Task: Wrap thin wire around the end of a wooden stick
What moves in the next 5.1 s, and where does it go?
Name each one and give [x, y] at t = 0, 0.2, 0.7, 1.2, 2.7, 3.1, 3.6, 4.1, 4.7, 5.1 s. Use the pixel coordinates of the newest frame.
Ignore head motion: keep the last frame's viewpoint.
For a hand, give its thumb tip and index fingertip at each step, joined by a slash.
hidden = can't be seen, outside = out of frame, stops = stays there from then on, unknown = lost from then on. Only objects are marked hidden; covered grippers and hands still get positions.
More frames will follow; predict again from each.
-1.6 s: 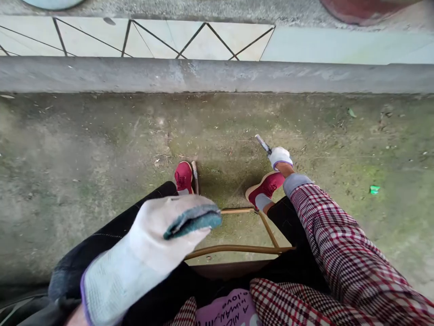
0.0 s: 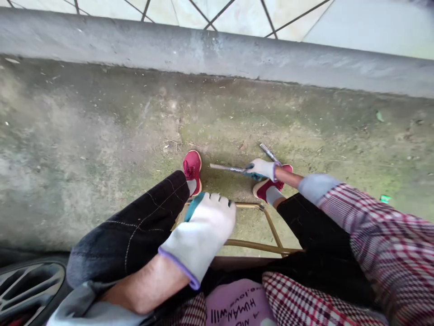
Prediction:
pale wooden stick wound with wire: [234, 169] [244, 168] [246, 168] [255, 173] [352, 140] [270, 141] [303, 177] [345, 222] stops
thin wire strand: hidden hidden hidden hidden [286, 196] [362, 163] [308, 174] [296, 170] [302, 167] [300, 163]
right hand: [242, 176]/[247, 177] [253, 200]/[251, 198] [264, 153]/[262, 147] [276, 148]/[271, 152] unknown

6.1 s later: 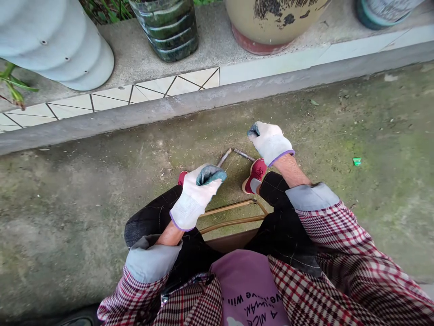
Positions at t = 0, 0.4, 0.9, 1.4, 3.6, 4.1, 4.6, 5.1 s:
thin wire strand: [234, 160] [233, 149] [235, 145] [239, 143] [238, 151] [236, 149] [250, 141] [246, 142]
left hand: [221, 177]/[219, 179] [219, 163]/[223, 150] [233, 146]/[230, 148] [234, 155]/[232, 156] [236, 155]/[236, 153] [243, 143]/[244, 149] [247, 151]/[243, 151] [238, 150]/[238, 150]
right hand: [250, 135]/[250, 138] [245, 147]/[251, 152] [239, 149]/[248, 155] [244, 138]/[251, 145] [238, 154]/[239, 151] [244, 143]/[240, 150] [255, 128]/[247, 135] [256, 139]/[251, 138]

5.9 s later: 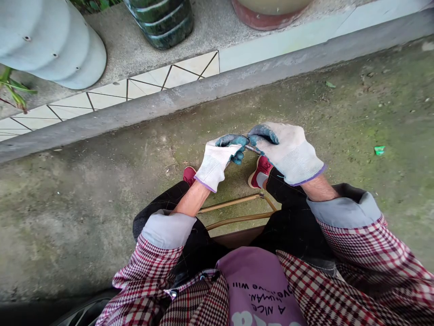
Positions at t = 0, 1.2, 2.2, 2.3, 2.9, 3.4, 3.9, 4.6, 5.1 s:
thin wire strand: [247, 139] [243, 145] [240, 145] [240, 145] [240, 147] [241, 154] stops
left hand: [242, 143]/[242, 142] [243, 145]/[241, 150] [235, 144]/[234, 147] [237, 143]/[235, 148] [236, 148]/[234, 151] [237, 153]/[236, 156] [236, 156]/[236, 160] [237, 150]/[238, 152] [238, 155]/[239, 156]
right hand: [257, 140]/[249, 139] [252, 145]/[246, 141] [250, 142]/[243, 141] [247, 144]/[241, 142] [246, 146]/[240, 142] [244, 148]/[238, 149] [246, 154]/[243, 154] [249, 148]/[240, 147] [247, 152]/[244, 147]

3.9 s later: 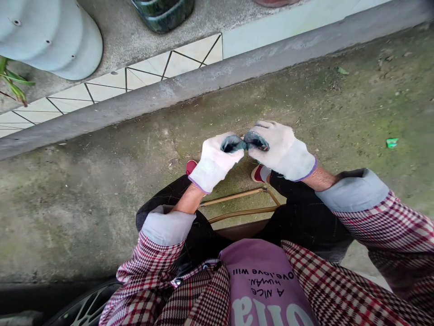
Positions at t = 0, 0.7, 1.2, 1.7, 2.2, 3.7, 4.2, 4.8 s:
thin wire strand: [245, 148] [246, 142] [246, 145] [246, 156] [246, 157] [248, 143] [246, 149] [245, 141]
left hand: [240, 150]/[241, 154] [242, 143]/[243, 144] [242, 148]/[243, 149] [248, 147]/[242, 153] [248, 143]/[243, 145] [240, 140]/[238, 141] [240, 141]/[238, 142] [243, 143]/[239, 144]
right hand: [250, 147]/[248, 147] [255, 141]/[244, 139] [252, 144]/[249, 140] [252, 149]/[248, 145] [256, 144]/[251, 146] [260, 132]/[254, 131] [254, 138]/[247, 133] [251, 142]/[246, 135]

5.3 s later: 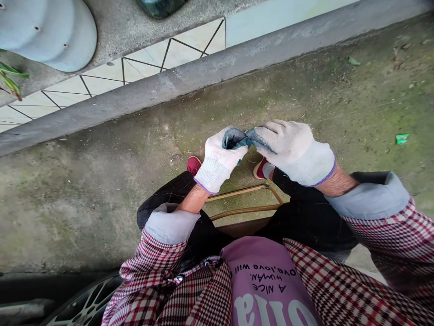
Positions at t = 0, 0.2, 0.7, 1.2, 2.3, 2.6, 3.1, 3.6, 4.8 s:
thin wire strand: [248, 140] [248, 141] [252, 141] [248, 150] [260, 151] [247, 140] [249, 144] stops
left hand: [246, 145]/[243, 144] [246, 145]/[244, 145] [253, 140]/[250, 141] [249, 138]/[246, 144] [247, 157]/[252, 157] [243, 143]/[241, 146] [245, 145]/[241, 151] [245, 150]/[247, 150] [245, 151]/[245, 151]
right hand: [257, 143]/[252, 139] [256, 144]/[252, 140] [257, 140]/[254, 140] [259, 138]/[248, 133] [251, 141]/[267, 152] [255, 140]/[248, 138] [252, 149]/[253, 147] [254, 141]/[257, 147] [255, 146]/[257, 152]

